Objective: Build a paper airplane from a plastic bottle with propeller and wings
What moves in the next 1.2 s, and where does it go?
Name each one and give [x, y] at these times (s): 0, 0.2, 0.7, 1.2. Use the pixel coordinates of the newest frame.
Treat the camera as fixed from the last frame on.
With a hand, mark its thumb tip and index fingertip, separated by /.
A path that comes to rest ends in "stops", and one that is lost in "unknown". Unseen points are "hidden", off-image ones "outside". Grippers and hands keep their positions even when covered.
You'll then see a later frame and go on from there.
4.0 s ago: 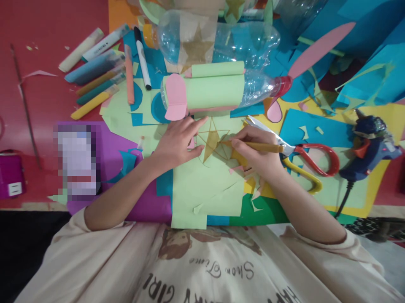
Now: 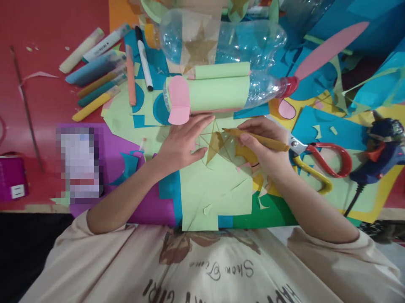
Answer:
yellow marker pen: [257, 140] [251, 133] [249, 127] [247, 127]
right hand: [237, 135]/[239, 131] [234, 129]/[235, 129] [229, 121]/[227, 125] [228, 123]/[225, 126]

